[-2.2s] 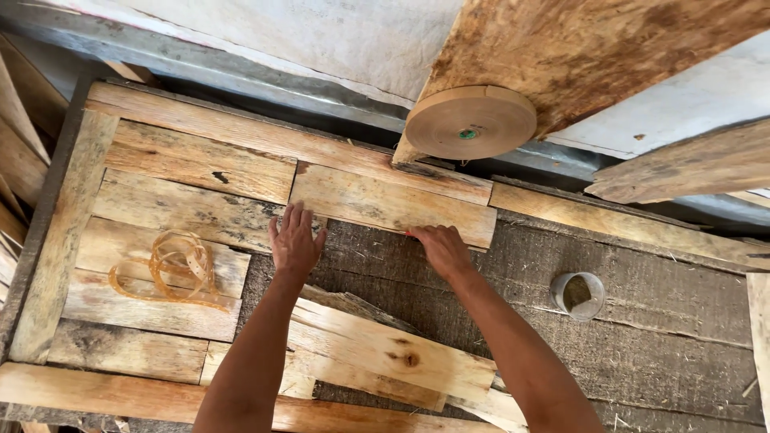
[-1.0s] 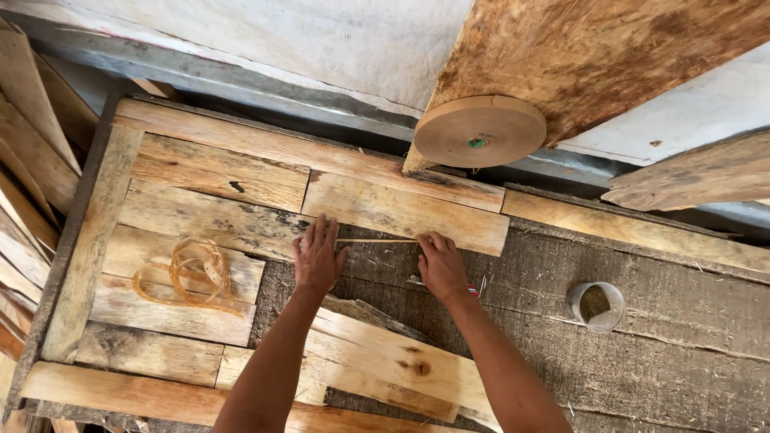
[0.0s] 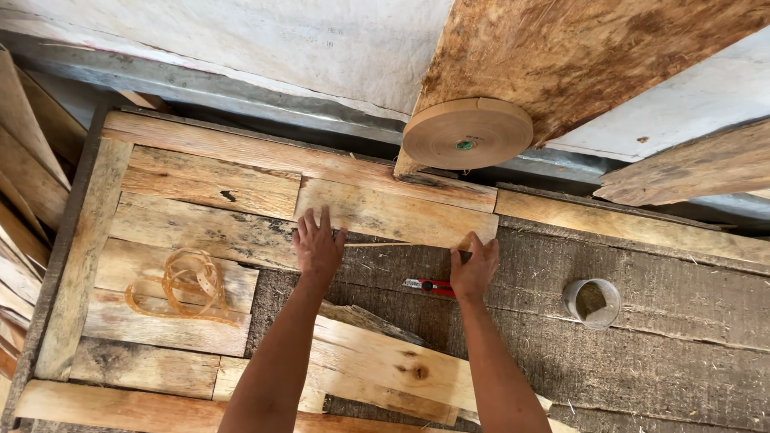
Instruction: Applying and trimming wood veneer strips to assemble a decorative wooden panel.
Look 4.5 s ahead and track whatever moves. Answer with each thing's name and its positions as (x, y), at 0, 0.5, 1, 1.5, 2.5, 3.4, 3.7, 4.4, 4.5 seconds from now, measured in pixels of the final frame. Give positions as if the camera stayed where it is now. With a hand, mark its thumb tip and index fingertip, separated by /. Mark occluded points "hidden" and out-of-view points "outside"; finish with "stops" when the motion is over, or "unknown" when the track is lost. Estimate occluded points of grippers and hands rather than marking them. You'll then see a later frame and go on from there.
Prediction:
red utility knife: (434, 286) (434, 286) (434, 286) (434, 286) (434, 286) (448, 286) (441, 291) (452, 302) (461, 305)
long thin veneer sliver: (371, 244) (371, 244) (371, 244) (371, 244) (371, 244) (393, 260) (396, 269) (392, 264) (392, 264)
left hand: (345, 229)/(325, 204) (345, 231)/(326, 203) (347, 230)/(330, 204) (347, 230)/(330, 203) (359, 245)/(334, 202) (369, 264)/(366, 243) (366, 261)/(370, 258) (375, 306)/(370, 290) (374, 311)/(371, 294)
right hand: (452, 250)/(471, 234) (487, 243)/(496, 237) (492, 241)/(501, 235) (491, 241)/(499, 231) (471, 264)/(481, 248) (461, 308)/(467, 293) (451, 315)/(458, 294) (466, 320)/(472, 306) (471, 322)/(478, 310)

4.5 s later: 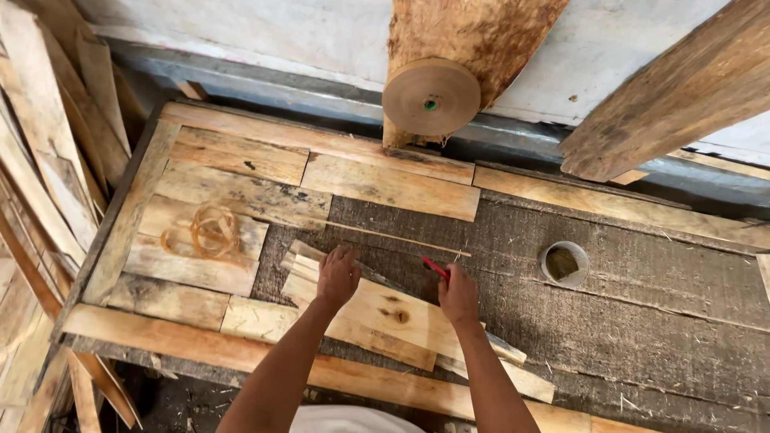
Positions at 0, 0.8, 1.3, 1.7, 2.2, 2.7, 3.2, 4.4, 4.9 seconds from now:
red utility knife: (437, 269) (362, 238) (346, 207) (346, 202) (342, 202) (341, 202) (330, 190) (322, 175) (321, 175)
left hand: (358, 266)/(357, 253) (279, 235)/(278, 218) (292, 192)/(291, 169) (293, 188)/(295, 165) (291, 196)/(299, 171) (292, 191)/(298, 172) (299, 180)/(300, 169) (304, 189)/(308, 169) (303, 189)/(308, 170)
right hand: (443, 279)/(449, 268) (348, 246)/(356, 239) (330, 215)/(340, 207) (330, 207)/(341, 197) (330, 208)/(341, 189) (328, 209)/(340, 191) (313, 196)/(324, 178) (302, 185)/(317, 159) (299, 183)/(317, 159)

